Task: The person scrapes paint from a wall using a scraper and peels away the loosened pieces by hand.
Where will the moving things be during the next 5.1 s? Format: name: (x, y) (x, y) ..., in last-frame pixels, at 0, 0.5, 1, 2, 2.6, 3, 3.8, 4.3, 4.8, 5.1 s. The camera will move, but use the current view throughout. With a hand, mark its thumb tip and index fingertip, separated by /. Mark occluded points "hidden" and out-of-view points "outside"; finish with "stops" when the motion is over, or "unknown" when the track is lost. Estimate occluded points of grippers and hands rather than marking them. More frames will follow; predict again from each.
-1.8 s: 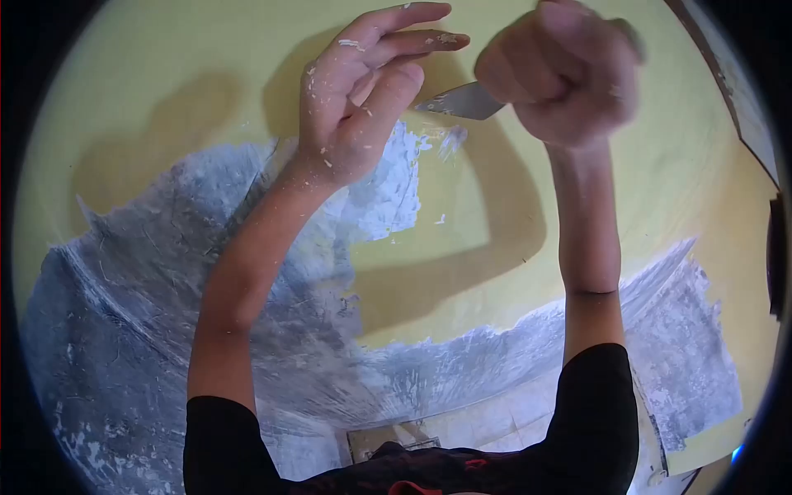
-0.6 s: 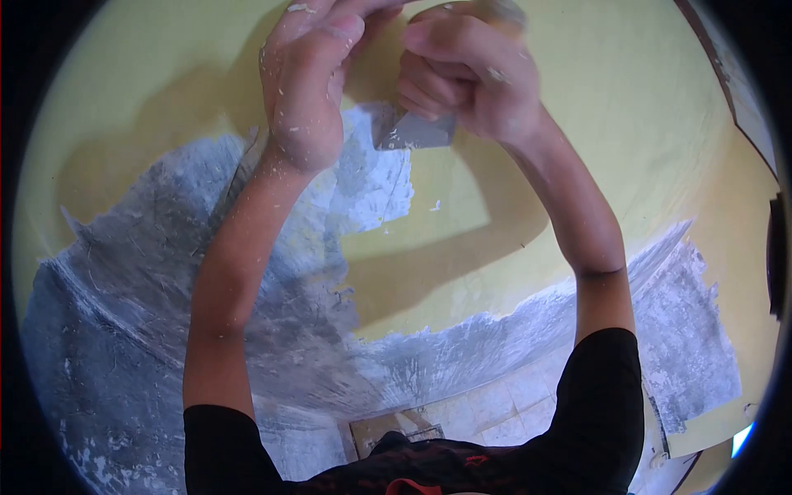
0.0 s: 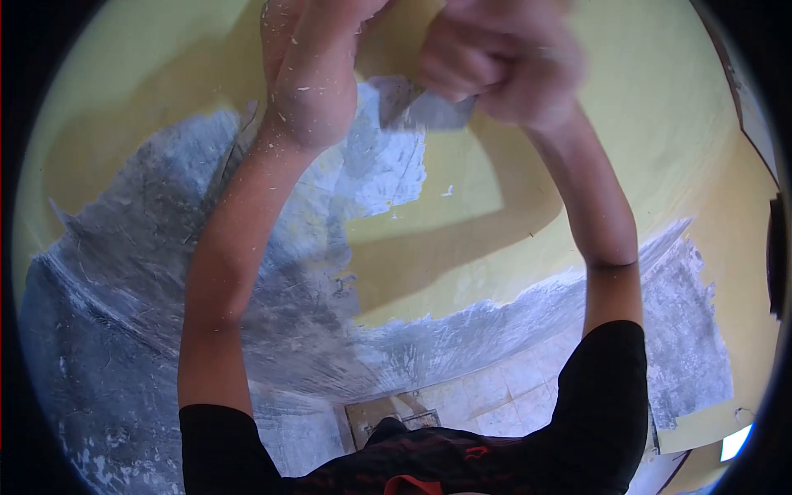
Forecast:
metal paint scraper with wooden handle: (441, 109) (445, 115) (471, 103) (478, 119) (513, 145) (500, 198) (419, 312) (420, 324) (434, 263) (434, 261)
left hand: outside outside outside outside outside (424, 228)/(462, 179) (418, 357)/(397, 310) (403, 357)/(406, 315) (412, 262)/(439, 241) (414, 258)/(443, 238)
right hand: outside/(544, 25) outside/(573, 66) (644, 69)/(605, 98) (637, 118)/(599, 145) (631, 165)/(593, 184) (594, 217)/(551, 235) (453, 347)/(437, 307) (423, 341)/(405, 335) (439, 276)/(421, 262) (440, 271)/(420, 258)

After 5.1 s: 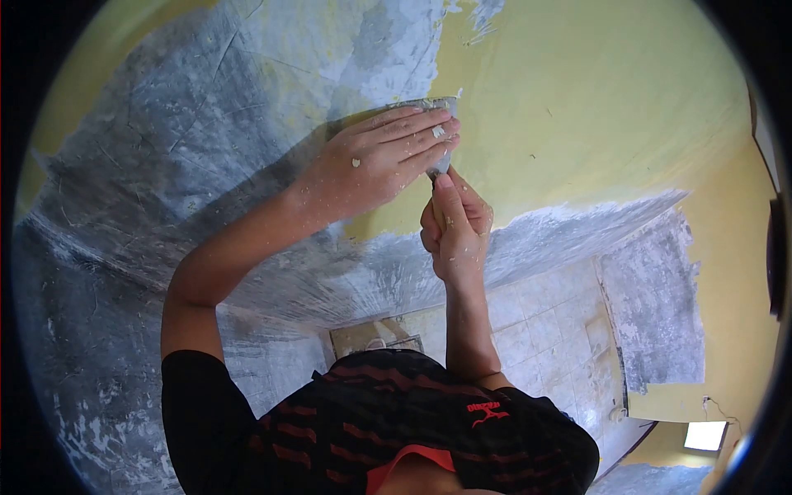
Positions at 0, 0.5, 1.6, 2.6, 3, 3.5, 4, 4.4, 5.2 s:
metal paint scraper with wooden handle: (438, 163) (435, 158) (444, 163) (439, 155) (440, 152) (437, 161) (444, 150) stops
left hand: (417, 158)/(450, 139) (422, 165)/(451, 137) (422, 168)/(455, 140) (417, 153)/(453, 131) (417, 148)/(457, 128) (411, 157)/(453, 132) (414, 155)/(458, 129) (416, 154)/(461, 127) unknown
right hand: (445, 174)/(422, 161) (441, 168)/(415, 163) (458, 174)/(428, 163) (449, 164)/(419, 156) (450, 160)/(423, 162) (453, 164)/(425, 176) (458, 157)/(432, 175) (458, 161)/(434, 175) (466, 156)/(439, 168)

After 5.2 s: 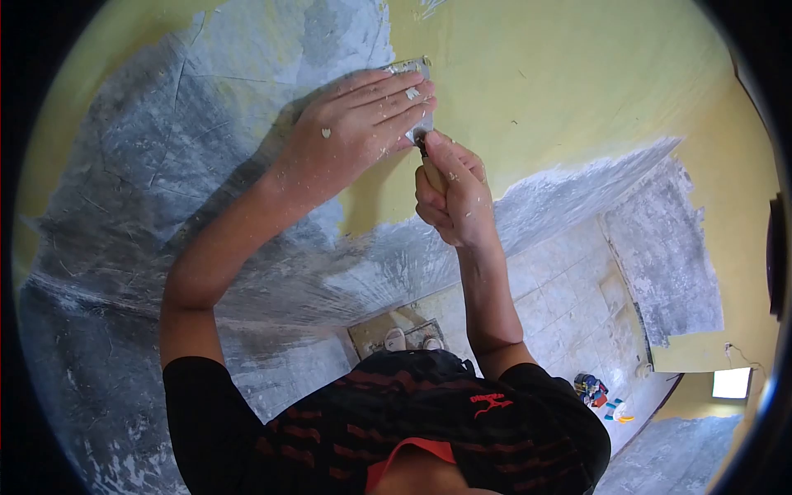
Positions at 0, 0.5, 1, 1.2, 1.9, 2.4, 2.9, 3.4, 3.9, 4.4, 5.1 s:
metal paint scraper with wooden handle: (418, 125) (416, 123) (413, 111) (414, 79) (414, 110) (418, 120) (416, 75) (417, 99) (419, 102) (417, 116) (421, 114)
right hand: (440, 133)/(415, 150) (432, 131)/(407, 145) (431, 110)/(405, 126) (432, 88)/(405, 109) (429, 117)/(403, 136) (435, 126)/(404, 137) (433, 84)/(401, 98) (438, 105)/(409, 121) (438, 109)/(410, 130) (436, 118)/(412, 138) (437, 118)/(420, 141)

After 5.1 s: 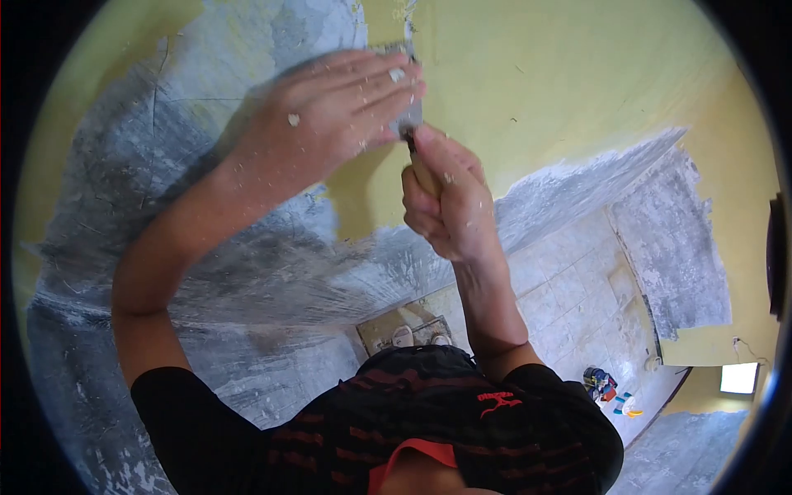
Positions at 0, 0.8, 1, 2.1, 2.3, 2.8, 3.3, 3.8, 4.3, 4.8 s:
metal paint scraper with wooden handle: (407, 120) (409, 113) (408, 92) (409, 110) (397, 87) (397, 104) (395, 116) (390, 85) (387, 78) (380, 70)
left hand: (366, 129)/(417, 85) (371, 118)/(422, 73) (372, 109)/(422, 62) (371, 118)/(420, 73) (362, 95)/(412, 51) (362, 116)/(414, 70) (363, 119)/(411, 76) (356, 93)/(403, 48) (355, 84)/(401, 40) (357, 89)/(401, 39)
right hand: (425, 124)/(406, 150) (430, 111)/(406, 134) (430, 102)/(409, 130) (429, 111)/(408, 146) (418, 91)/(410, 131) (416, 107)/(402, 136) (417, 111)/(396, 134) (409, 85)/(389, 117) (406, 77)/(388, 112) (402, 82)/(379, 109)

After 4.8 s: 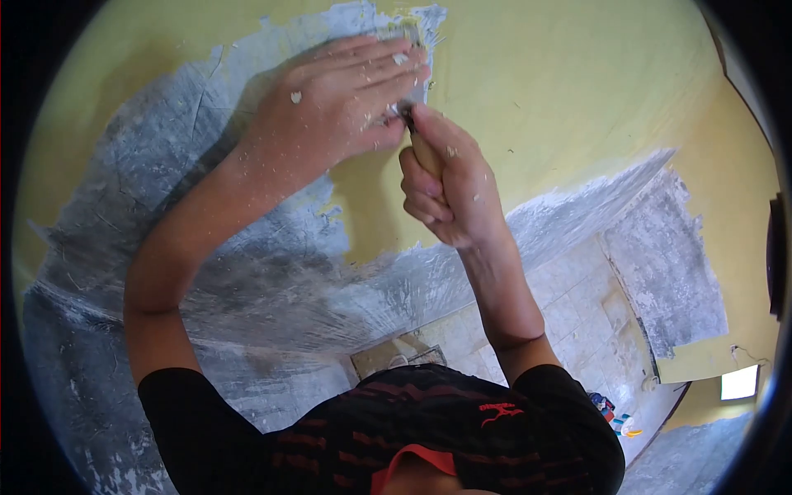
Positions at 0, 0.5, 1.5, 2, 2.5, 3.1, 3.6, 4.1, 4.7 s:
metal paint scraper with wooden handle: (406, 104) (417, 132) (418, 293) (362, 263) (364, 243) (361, 238) (354, 193) (367, 226) (379, 218)
left hand: (384, 120)/(426, 79) (391, 137)/(430, 100) (398, 335)/(396, 310) (354, 278)/(356, 265) (348, 232)/(368, 247) (343, 221)/(364, 239) (338, 207)/(350, 232) (373, 265)/(359, 226) (401, 264)/(373, 199)
right hand: (424, 116)/(404, 138) (432, 132)/(419, 167) (422, 300)/(413, 307) (372, 267)/(359, 285) (372, 253)/(358, 270) (368, 248)/(363, 271) (364, 209)/(363, 238) (382, 239)/(378, 261) (387, 223)/(378, 246)

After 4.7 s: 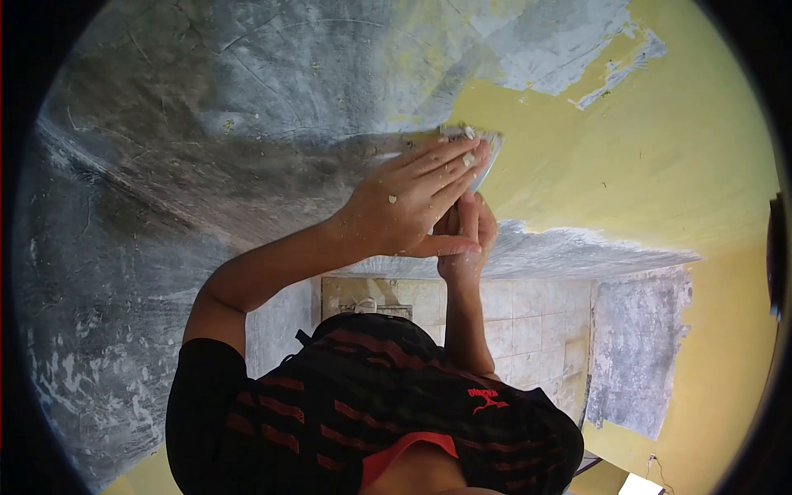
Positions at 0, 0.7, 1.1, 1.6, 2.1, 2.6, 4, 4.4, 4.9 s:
metal paint scraper with wooden handle: (473, 181) (474, 179) (495, 146) (491, 170) (500, 146) (491, 165) (473, 156) (475, 158) (474, 162)
left hand: (477, 242)/(483, 160) (475, 249)/(480, 156) (495, 232)/(497, 126) (495, 254)/(496, 142) (500, 234)/(511, 123) (488, 248)/(504, 140) (475, 235)/(481, 131) stops
right hand: (472, 187)/(450, 206) (471, 188)/(446, 210) (487, 156)/(463, 174) (489, 173)/(465, 202) (494, 151)/(467, 180) (486, 164)/(461, 197) (467, 156)/(443, 189) (473, 154)/(444, 187) (473, 157)/(448, 199)

